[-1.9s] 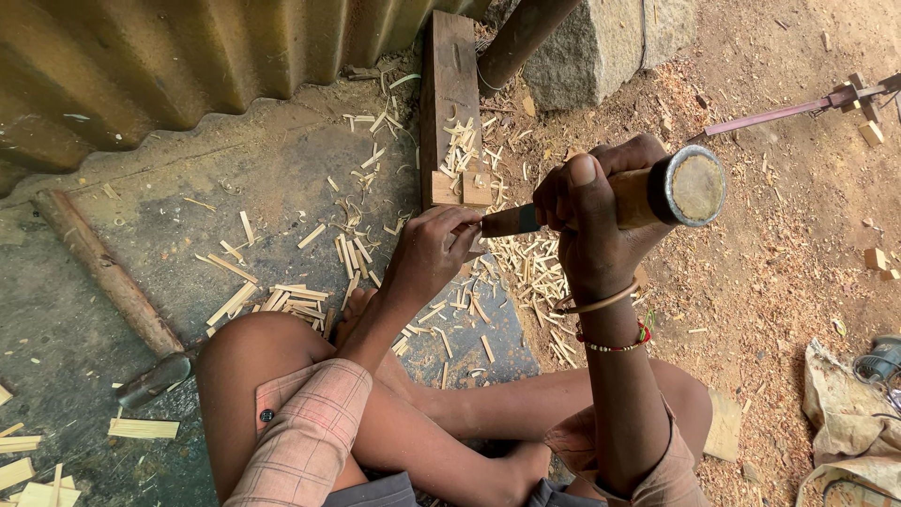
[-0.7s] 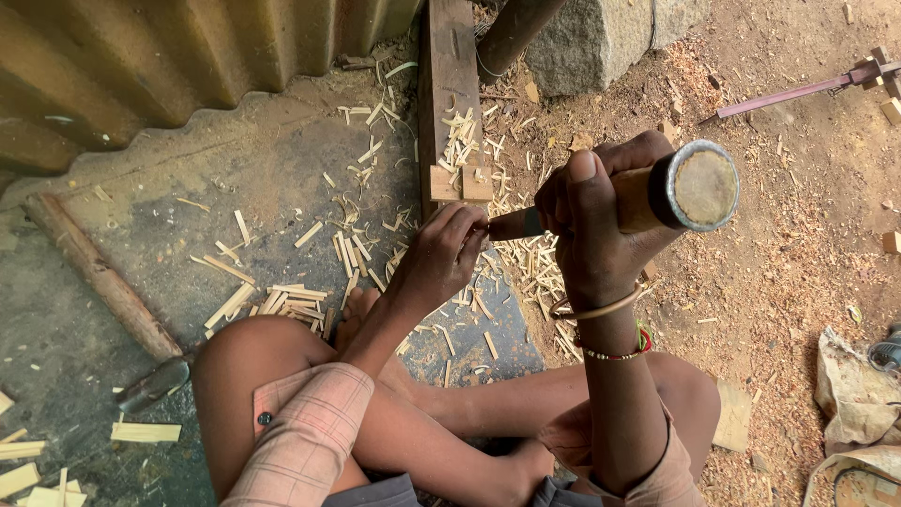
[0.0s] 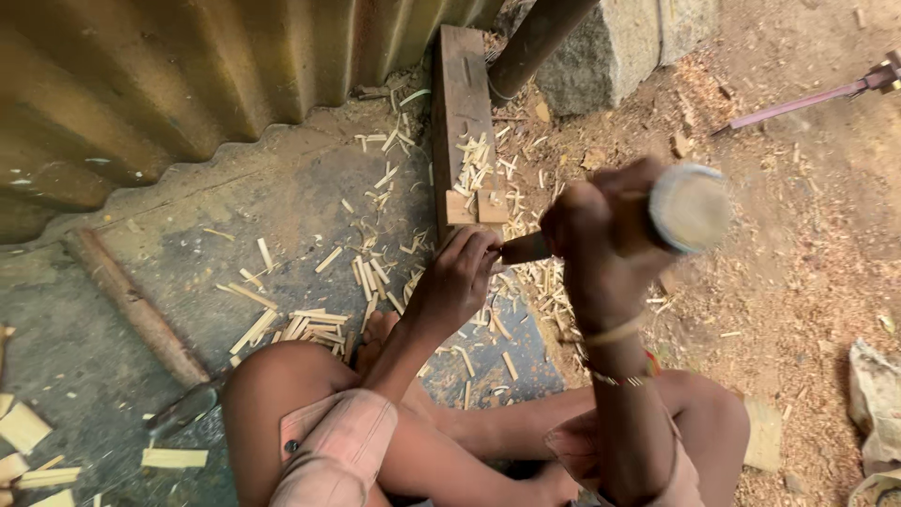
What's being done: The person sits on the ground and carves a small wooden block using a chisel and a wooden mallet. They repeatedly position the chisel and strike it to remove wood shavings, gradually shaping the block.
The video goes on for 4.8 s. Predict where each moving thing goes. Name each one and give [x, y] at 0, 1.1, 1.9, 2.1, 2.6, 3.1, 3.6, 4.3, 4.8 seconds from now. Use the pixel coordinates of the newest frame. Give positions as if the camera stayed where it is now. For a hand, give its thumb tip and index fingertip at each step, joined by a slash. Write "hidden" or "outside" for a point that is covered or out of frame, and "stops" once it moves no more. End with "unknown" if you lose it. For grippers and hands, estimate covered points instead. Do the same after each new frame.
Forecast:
chisel with blue blade and wooden handle: [584, 234] [540, 243] [556, 240] [561, 241] [564, 245] [565, 246] [603, 249] [596, 246] [592, 246]
left hand: [497, 251]/[497, 241] [478, 254]/[487, 240] [489, 254]/[491, 241] [488, 252]/[489, 240] [492, 263]/[493, 250] [496, 264]/[497, 248] [485, 256]/[488, 245] stops
right hand: [594, 192]/[619, 210] [527, 209]/[548, 217] [553, 198]/[570, 211] [565, 199]/[580, 211] [566, 204]/[579, 216] [564, 203]/[577, 216] [604, 215]/[621, 226] [576, 213]/[598, 226] [572, 208]/[595, 222]

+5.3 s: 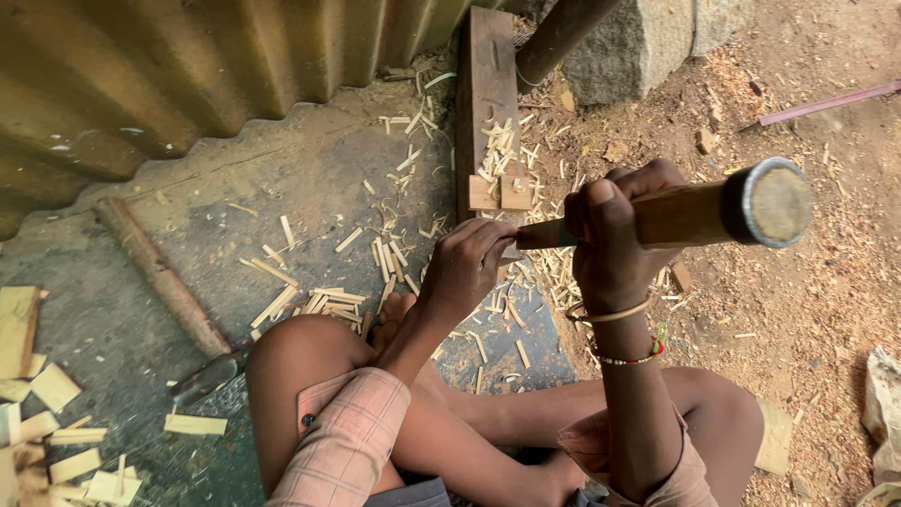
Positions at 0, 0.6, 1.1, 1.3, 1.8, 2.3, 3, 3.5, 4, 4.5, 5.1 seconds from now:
chisel with blue blade and wooden handle: [619, 225] [595, 231] [571, 229] [568, 239] [587, 287] [554, 325] [515, 330] [516, 340] [533, 348] [510, 339] [522, 339]
thin wooden stick workpiece: hidden hidden hidden hidden hidden [503, 232] [481, 217] [472, 219] hidden hidden [223, 215]
left hand: [503, 245]/[510, 233] [498, 249]/[505, 233] [499, 251]/[511, 232] [503, 251]/[513, 236] [497, 242]/[507, 229] [495, 258]/[498, 245] [474, 246]/[470, 229] [463, 247]/[464, 229] [420, 234]/[417, 235] [376, 214]/[375, 210] [210, 215]/[203, 201]
right hand: [602, 185]/[624, 201] [571, 204]/[594, 215] [552, 191]/[572, 205] [544, 202]/[562, 213] [582, 280]/[583, 276] [531, 349]/[544, 304] [507, 343]/[500, 318] [499, 345]/[509, 317] [513, 350]/[520, 322] [494, 350]/[500, 318] [501, 349]/[508, 317]

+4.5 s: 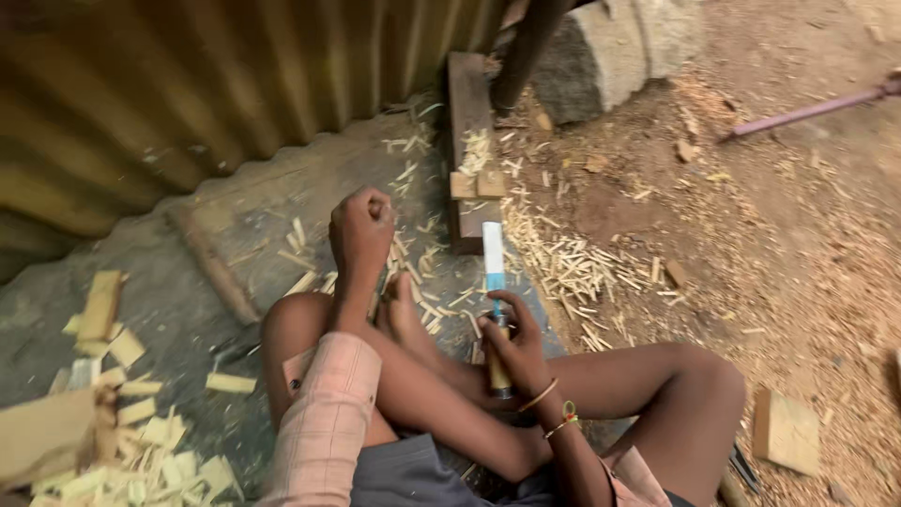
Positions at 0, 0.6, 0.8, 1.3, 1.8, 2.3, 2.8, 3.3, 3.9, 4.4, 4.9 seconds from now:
chisel with blue blade and wooden handle: [497, 315] [507, 315] [502, 310] [500, 308] [498, 307] [505, 316] [501, 305] [546, 294] [543, 291] [519, 309] [515, 306]
thin wooden stick workpiece: hidden [270, 205] [304, 218] hidden hidden hidden [425, 253] [463, 228] [477, 218] stops
left hand: [382, 207]/[381, 204] [261, 205]/[257, 194] [308, 221]/[305, 212] [425, 257]/[425, 252] [285, 183]/[288, 182] [270, 241]/[272, 235] [424, 253]/[422, 240] [462, 220]/[457, 205] [475, 211]/[472, 197] [467, 209]/[469, 199] [473, 239]/[463, 227]
right hand: [482, 324]/[489, 298] [487, 322]/[496, 296] [485, 318]/[493, 292] [480, 318]/[494, 290] [480, 321]/[493, 293] [484, 325]/[508, 287] [492, 326]/[498, 280] [532, 314]/[551, 274] [529, 310]/[545, 275] [510, 326]/[522, 285] [507, 340]/[522, 287]

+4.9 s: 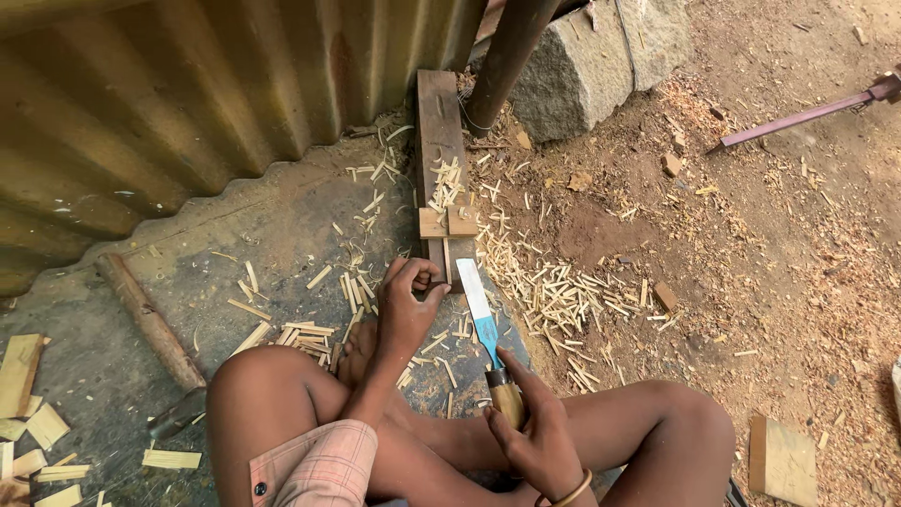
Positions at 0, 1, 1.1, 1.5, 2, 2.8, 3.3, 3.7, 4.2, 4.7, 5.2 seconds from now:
chisel with blue blade and wooden handle: [497, 372] [484, 384] [483, 384] [479, 381] [472, 382] [508, 340] [487, 393] [480, 382] [479, 337] [472, 360] [468, 338]
left hand: [446, 287]/[434, 275] [438, 286]/[425, 259] [439, 287]/[426, 260] [437, 282]/[422, 261] [436, 278]/[419, 265] [438, 281]/[420, 268] [436, 281]/[418, 262] [438, 278]/[421, 259] [438, 285]/[420, 268] [438, 283]/[421, 265] [436, 284]/[427, 270]
right hand: [490, 412]/[503, 349] [488, 414]/[492, 367] [488, 411]/[491, 365] [483, 411]/[486, 365] [470, 410]/[479, 365] [493, 368]/[523, 324] [490, 432]/[506, 379] [489, 407]/[498, 366] [482, 367]/[495, 330] [481, 389]/[491, 350] [470, 360]/[484, 327]

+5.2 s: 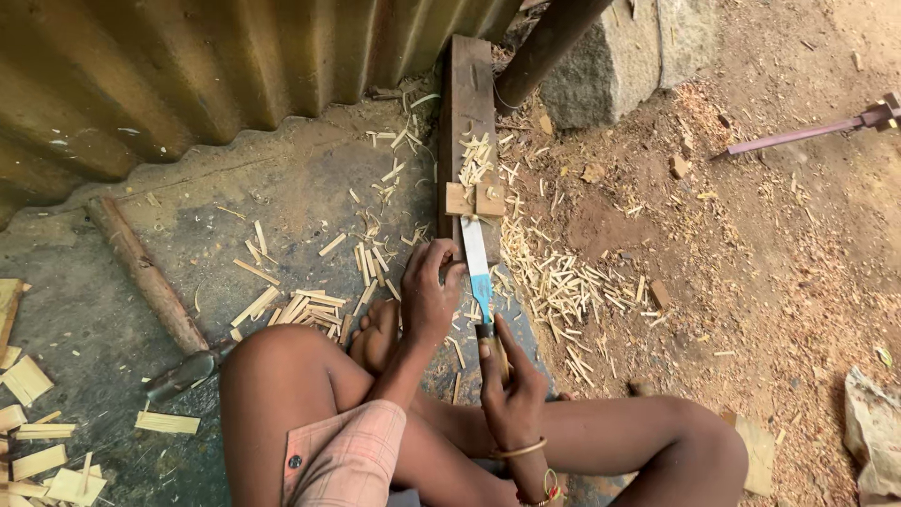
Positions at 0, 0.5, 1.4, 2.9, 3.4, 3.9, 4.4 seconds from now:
chisel with blue blade and wooden handle: [486, 325] [527, 367] [508, 364] [495, 367] [485, 352] [487, 357] [490, 333]
right hand: [487, 348]/[502, 316] [530, 392]/[542, 353] [513, 391]/[523, 352] [498, 392]/[509, 354] [487, 373]/[501, 337] [491, 384]/[504, 348] [494, 365]/[508, 328]

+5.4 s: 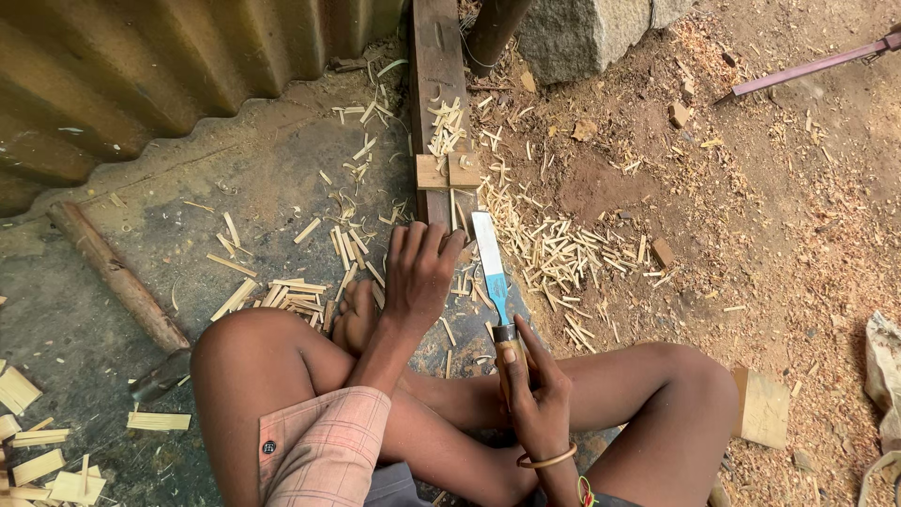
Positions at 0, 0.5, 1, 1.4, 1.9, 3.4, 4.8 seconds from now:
chisel with blue blade and wooden handle: [504, 327] [506, 324] [496, 337] [497, 339] [495, 350] [494, 348] [488, 340]
left hand: [445, 249]/[455, 228] [446, 241]/[451, 226] [442, 240]/[436, 241] [444, 245]/[435, 241] [444, 240]/[424, 242] [433, 242]/[427, 240] [442, 247]/[431, 244]
right hand: [510, 352]/[521, 316] [511, 349]/[520, 313] [503, 362]/[510, 326] [503, 363]/[513, 326] [502, 377]/[512, 340] [501, 372]/[510, 331] [496, 364]/[505, 326]

